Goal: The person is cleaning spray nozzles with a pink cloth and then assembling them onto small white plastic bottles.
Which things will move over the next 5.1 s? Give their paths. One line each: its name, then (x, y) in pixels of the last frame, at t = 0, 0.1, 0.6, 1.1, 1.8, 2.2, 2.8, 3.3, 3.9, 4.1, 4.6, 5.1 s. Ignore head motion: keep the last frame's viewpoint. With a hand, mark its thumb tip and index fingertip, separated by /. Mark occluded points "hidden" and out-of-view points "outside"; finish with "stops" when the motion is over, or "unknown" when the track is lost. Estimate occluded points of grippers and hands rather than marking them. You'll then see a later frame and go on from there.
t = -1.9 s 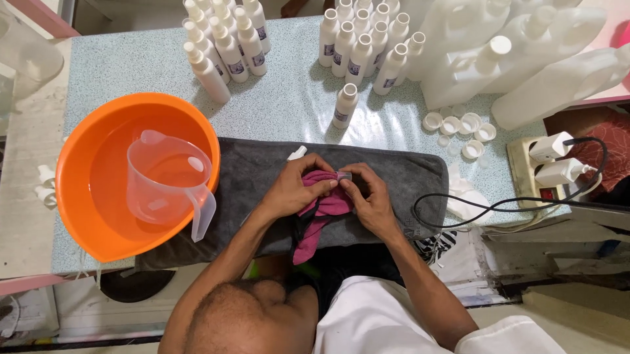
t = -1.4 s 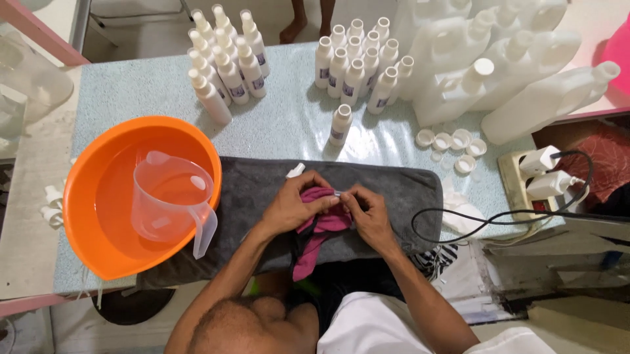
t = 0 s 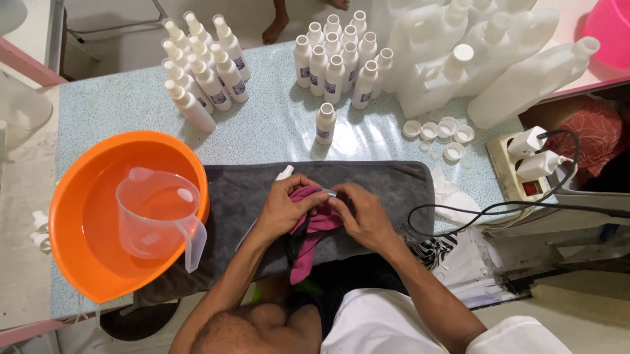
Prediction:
small clear plastic cap: (330, 194) (331, 196) (332, 191) (344, 183) (334, 191) hidden hidden hidden hidden hidden hidden hidden
left hand: (328, 196)/(323, 191) (328, 196)/(324, 192) (321, 194)/(324, 185) (313, 196)/(315, 188) (324, 202)/(325, 187) (315, 184)/(321, 189) (332, 203)/(333, 183) (325, 190)/(328, 186) (328, 186)/(330, 195) (326, 183)/(330, 189) (325, 182)/(334, 189) (323, 198)/(332, 183)
right hand: (330, 201)/(330, 191) (332, 197)/(329, 205) (336, 195)/(328, 186) (341, 192)/(343, 176) (326, 199)/(328, 175) (336, 204)/(331, 183) (335, 193)/(326, 198) (337, 187)/(327, 174) (332, 193)/(319, 188) (333, 196)/(323, 185) (330, 198)/(319, 182) (340, 192)/(321, 190)

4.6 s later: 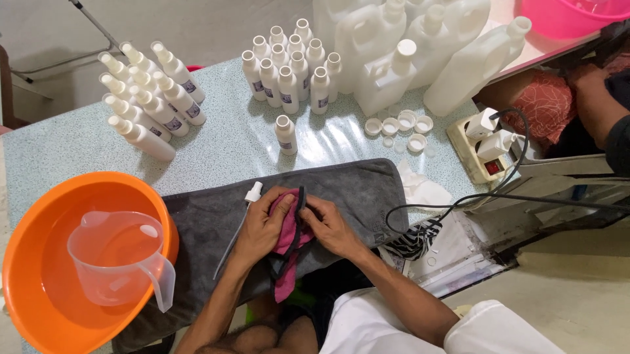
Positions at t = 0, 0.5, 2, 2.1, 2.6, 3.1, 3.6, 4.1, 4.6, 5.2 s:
small clear plastic cap: hidden hidden hidden hidden hidden hidden hidden (299, 196) (298, 210) hidden
left hand: (290, 193)/(301, 199) (292, 209)/(300, 193) (288, 209)/(290, 199) (284, 207)/(288, 197) (290, 206)/(292, 190) (283, 202)/(296, 195) (283, 202)/(292, 194) (276, 197)/(284, 192) (288, 209)/(286, 201) (280, 201)/(280, 184)
right hand: (301, 207)/(288, 194) (311, 200)/(292, 200) (302, 198)/(286, 193) (302, 201)/(291, 192) (303, 199)/(291, 196) (301, 202)/(296, 205) (299, 208)/(299, 199) (299, 204)/(299, 190) (297, 212)/(295, 199) (289, 204)/(290, 190)

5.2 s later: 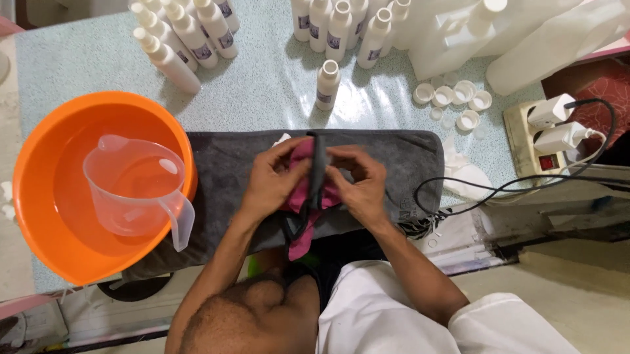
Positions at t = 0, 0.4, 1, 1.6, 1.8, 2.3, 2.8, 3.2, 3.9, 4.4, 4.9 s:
pink and gray cloth: (308, 189) (309, 188) (307, 189) (305, 199) (302, 195) (309, 192) (312, 194) (307, 193) (314, 193) (304, 196) (313, 202)
small clear plastic cap: hidden hidden hidden (317, 157) (316, 154) hidden hidden hidden (342, 147) (311, 165) (335, 140)
left hand: (311, 159)/(314, 140) (316, 155)/(319, 150) (306, 139)/(319, 136) (310, 155)/(309, 158) (308, 156)/(307, 155) (304, 159)/(311, 153) (302, 148)/(311, 148) (295, 154)/(307, 147) (322, 174)/(327, 162) (302, 156)/(308, 164) (328, 203)/(329, 196)
right hand: (322, 164)/(327, 149) (316, 162)/(318, 157) (319, 160)/(319, 146) (317, 159)/(317, 145) (317, 158)/(316, 142) (319, 158)/(317, 150) (320, 153)/(324, 149) (322, 159)/(323, 155) (351, 136)/(356, 127) (311, 171)/(307, 157) (329, 146)/(336, 122)

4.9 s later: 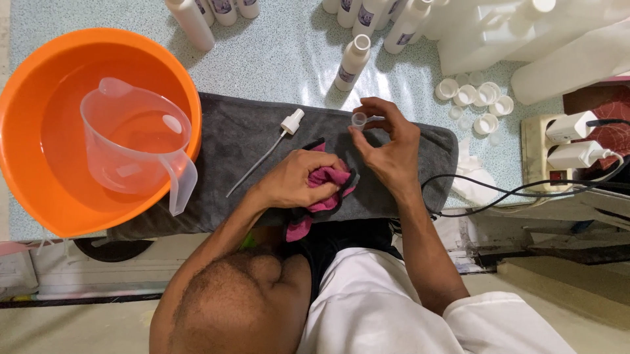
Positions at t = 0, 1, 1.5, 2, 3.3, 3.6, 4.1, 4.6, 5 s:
pink and gray cloth: (324, 183) (323, 183) (326, 180) (319, 177) (314, 184) (316, 183) (302, 176) stops
white spray nozzle with dip tube: (292, 122) (292, 122) (292, 122) (292, 122) (324, 97) (375, 104) (320, 152) (321, 139) (322, 138)
left hand: (339, 186)/(341, 179) (335, 174)/(341, 171) (334, 171)/(340, 168) (320, 194)/(323, 190) (307, 222)/(315, 217) (306, 187)/(311, 178) (297, 134)/(302, 141) (300, 133)/(304, 132) (301, 130)/(311, 137)
right hand: (349, 127)/(361, 101) (352, 127)/(351, 117) (343, 126)/(352, 112) (333, 131)/(328, 121) (303, 108)/(331, 92) (357, 120)/(374, 89) (314, 160)/(312, 144) (318, 149)/(315, 132) (320, 148)/(317, 137)

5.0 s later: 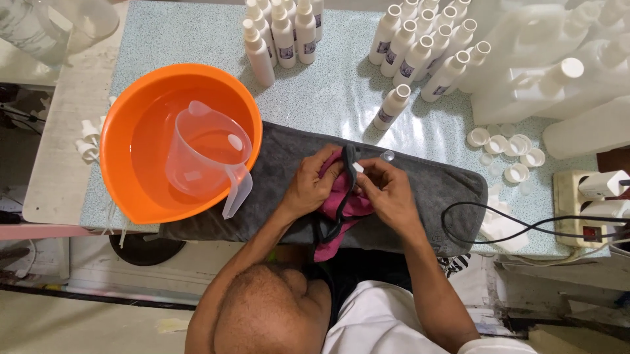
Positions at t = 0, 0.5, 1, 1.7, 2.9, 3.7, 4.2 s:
pink and gray cloth: (340, 199) (334, 199) (342, 200) (340, 199) (335, 198) (345, 202) (351, 205)
white spray nozzle with dip tube: (357, 168) (353, 176) (361, 174) hidden (347, 144) (396, 86) (516, 54)
left hand: (341, 159)/(350, 165) (334, 153)/(340, 167) (351, 164)/(354, 167) (348, 164)/(351, 168) (339, 161)/(346, 162) (347, 174)/(346, 183) (352, 184)/(339, 191)
right hand: (355, 177)/(352, 167) (346, 184)/(349, 171) (352, 182)/(358, 171) (350, 186)/(356, 175) (346, 150)/(341, 136) (407, 98)/(387, 87) (530, 70)/(506, 45)

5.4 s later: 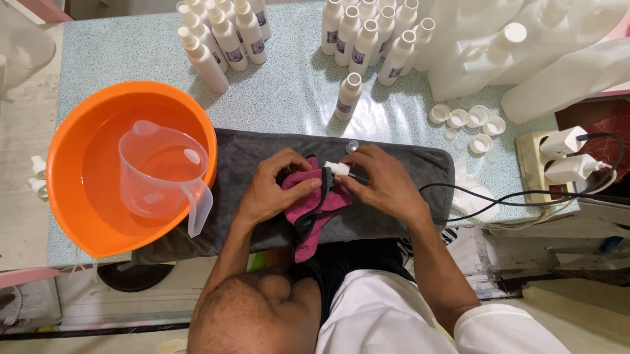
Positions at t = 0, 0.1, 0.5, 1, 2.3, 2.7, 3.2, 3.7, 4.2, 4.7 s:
small clear plastic cap: (352, 147) (352, 147) (352, 147) (352, 147) (333, 140) (337, 150) (321, 159) (321, 165) (358, 149) (355, 154)
white spray nozzle with dip tube: (339, 169) (341, 170) (355, 151) (364, 149) (353, 150) (348, 158) (333, 165) (333, 169) (366, 153) (360, 159)
left hand: (318, 181)/(311, 170) (317, 182)/(310, 171) (314, 171)/(315, 173) (329, 164)/(325, 152) (340, 146)/(342, 126) (341, 154)/(349, 132) (323, 134)/(363, 142) (324, 143)/(358, 145) (326, 173)/(323, 159) (327, 182)/(322, 174)
right hand: (339, 177)/(342, 164) (341, 177)/(344, 166) (351, 163)/(359, 146) (362, 158)/(370, 142) (354, 158)/(353, 141) (349, 166)/(343, 148) (333, 172)/(326, 153) (331, 173)/(326, 156) (362, 161)/(370, 150) (368, 154)/(374, 143)

